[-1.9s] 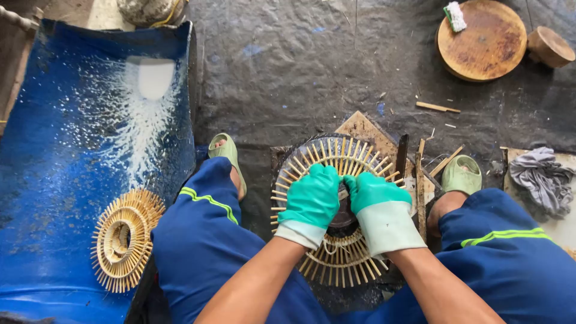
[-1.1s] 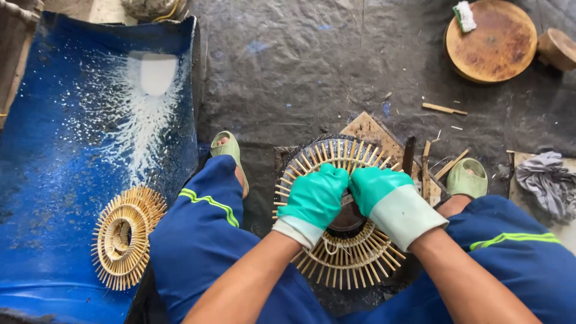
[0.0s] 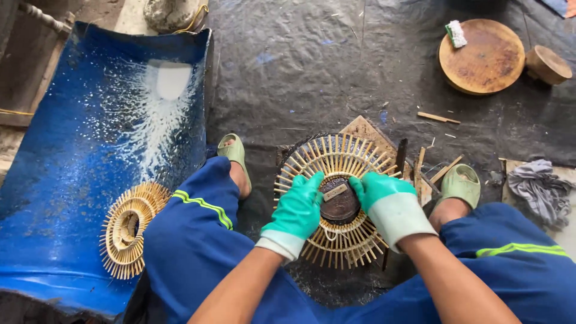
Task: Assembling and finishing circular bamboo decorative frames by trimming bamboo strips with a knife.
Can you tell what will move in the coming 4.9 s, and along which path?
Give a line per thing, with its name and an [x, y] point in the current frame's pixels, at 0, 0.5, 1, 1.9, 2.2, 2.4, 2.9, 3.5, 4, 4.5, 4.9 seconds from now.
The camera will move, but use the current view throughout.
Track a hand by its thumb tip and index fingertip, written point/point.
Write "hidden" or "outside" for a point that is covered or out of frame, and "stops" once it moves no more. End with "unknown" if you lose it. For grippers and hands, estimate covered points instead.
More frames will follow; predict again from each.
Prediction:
left hand: [319, 195]/[319, 173] [314, 187]/[309, 177] [323, 187]/[319, 183] [285, 196]/[267, 177] [286, 195]/[267, 177] [284, 195]/[266, 178] [341, 219]/[338, 182] [339, 193]/[340, 176] [333, 210]/[345, 184] [333, 200]/[346, 184] [338, 207]/[341, 168]
right hand: [354, 182]/[370, 191] [368, 181]/[382, 189] [349, 188]/[368, 195] [375, 194]/[399, 195] [374, 190]/[396, 194] [372, 188]/[396, 189] [373, 185]/[399, 185] [372, 182]/[398, 181] [369, 184]/[393, 177] [382, 197]/[405, 192] [372, 173]/[395, 171]

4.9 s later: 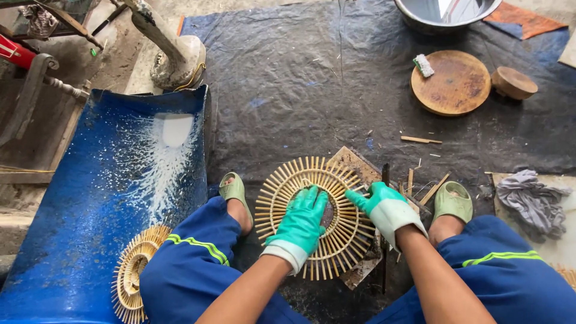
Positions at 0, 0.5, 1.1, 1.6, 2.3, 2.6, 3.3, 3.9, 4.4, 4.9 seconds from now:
round spoked bamboo frame on a dark wooden hub: [316, 214] [311, 219] [319, 212] [319, 210] [316, 209] [315, 209] [317, 213] [322, 209] [324, 209] [320, 201]
long dark knife: [385, 227] [385, 227] [385, 227] [385, 227] [385, 227] [385, 227] [385, 227] [385, 227] [386, 213] [403, 239]
left hand: [324, 230]/[322, 192] [322, 219]/[324, 196] [324, 218]/[331, 195] [320, 220]/[334, 197] [324, 224]/[314, 193] [324, 225]/[321, 192] [324, 225]/[331, 197] [330, 217]/[338, 196] [326, 227]/[323, 192] [325, 220]/[321, 194]
right hand: [348, 194]/[373, 191] [342, 203]/[365, 207] [349, 197]/[359, 197] [350, 195]/[376, 193] [382, 222]/[394, 219] [373, 220]/[390, 216] [347, 203]/[363, 198] [356, 208]/[379, 198] [385, 207]/[393, 211] [401, 207]/[406, 221]

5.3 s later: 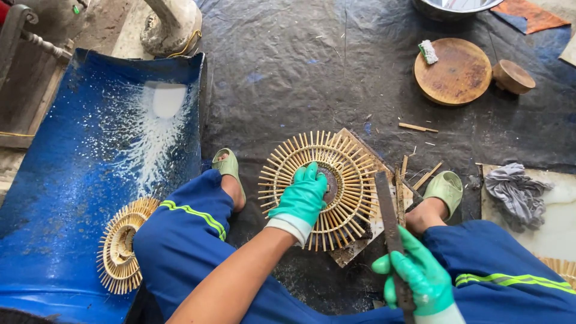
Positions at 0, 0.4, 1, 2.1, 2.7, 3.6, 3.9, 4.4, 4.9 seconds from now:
round spoked bamboo frame on a dark wooden hub: [319, 187] [319, 188] [321, 189] [328, 192] [327, 191] [326, 197] [327, 194] [322, 194] [318, 193]
long dark knife: [394, 245] [374, 257] [397, 263] [375, 257] [398, 265] [377, 259] [383, 254] [393, 272] [368, 249]
left hand: [320, 204]/[322, 185] [319, 192]/[323, 182] [321, 196]/[329, 187] [330, 212]/[322, 173] [327, 211]/[324, 175] [328, 212]/[325, 178] [325, 211]/[328, 184] [319, 198]/[328, 183] [323, 212]/[317, 177]
right hand: [398, 256]/[398, 232] [384, 254]/[377, 239] [398, 262]/[390, 249] [384, 251]/[378, 237] [399, 263]/[395, 251] [384, 251]/[378, 239] [381, 249]/[377, 237] [398, 263]/[388, 251] [377, 247]/[375, 234]

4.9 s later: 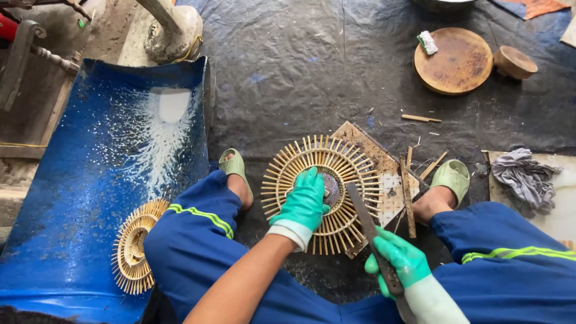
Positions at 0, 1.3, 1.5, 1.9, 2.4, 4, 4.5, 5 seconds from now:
round spoked bamboo frame on a dark wooden hub: [321, 192] [319, 189] [320, 189] [320, 188] [317, 185] [330, 193] [333, 195] [325, 200]
long dark knife: [374, 245] [391, 251] [393, 251] [371, 245] [382, 245] hidden hidden [459, 261]
left hand: [327, 210]/[319, 176] [322, 204]/[317, 167] [318, 190]/[323, 167] [325, 203]/[318, 172] [317, 194]/[320, 174] [328, 194]/[335, 177] [331, 194]/[337, 171] [330, 201]/[336, 182]
right hand: [384, 242]/[381, 229] [393, 250]/[387, 240] [394, 250]/[388, 240] [376, 240]/[371, 228] [385, 243]/[379, 233] unknown

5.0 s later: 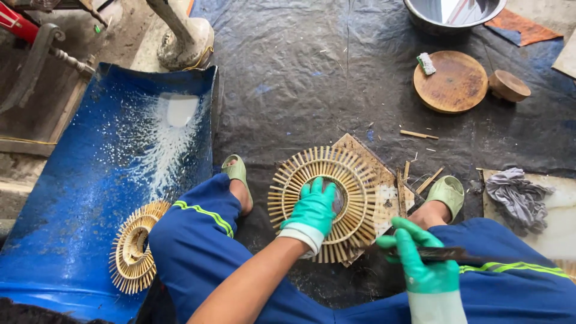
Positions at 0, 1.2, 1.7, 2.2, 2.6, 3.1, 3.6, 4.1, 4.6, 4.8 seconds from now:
round spoked bamboo frame on a dark wooden hub: [322, 201] [330, 202] [323, 212] [318, 213] [319, 211] [322, 208] [325, 210] [327, 205] [331, 208] [331, 209]
long dark knife: [445, 256] [380, 239] stops
left hand: [327, 201]/[334, 183] [299, 199]/[303, 187] [306, 202]/[310, 195] [303, 192]/[303, 186] [300, 201]/[298, 192] [297, 218]/[301, 207] [303, 230]/[299, 195] [299, 226]/[300, 207] [307, 222]/[301, 194] [326, 240]/[302, 200]
right hand: [399, 295]/[411, 268] [399, 196]/[409, 193] [338, 198]/[349, 207] [335, 198]/[343, 211] [315, 185]/[332, 191] [328, 163]/[343, 177] [336, 188]/[353, 202] [351, 165]/[359, 183] [331, 184]/[350, 189] [321, 187]/[341, 188]

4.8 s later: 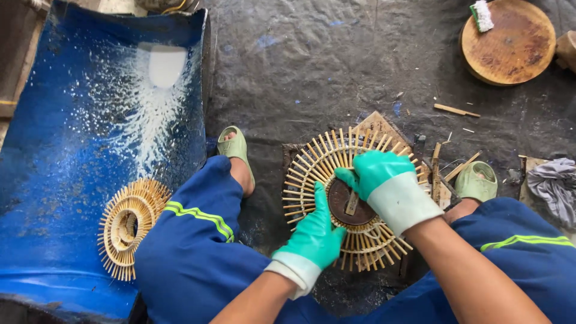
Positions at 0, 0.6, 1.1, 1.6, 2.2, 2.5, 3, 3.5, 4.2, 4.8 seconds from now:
round spoked bamboo frame on a dark wooden hub: [352, 200] [356, 204] [359, 199] [364, 200] [360, 195] [358, 195] [358, 194] [355, 194] [352, 178] [346, 187]
left hand: [342, 232]/[313, 183] [333, 226]/[319, 189] [340, 184]/[346, 158] [338, 185]/[351, 163] [317, 176]/[325, 164] [322, 180]/[326, 167] [336, 197]/[329, 167] [340, 265]/[365, 241] [279, 168]/[275, 153] [350, 212]/[351, 161]
right hand: [339, 172]/[364, 173] [348, 168]/[369, 167] [382, 177]/[401, 197] [369, 169]/[388, 179] [413, 159]/[419, 182] [375, 170]/[400, 181] [372, 160]/[387, 170] [506, 169]/[513, 167] [418, 188]/[415, 188] [398, 185]/[402, 190]

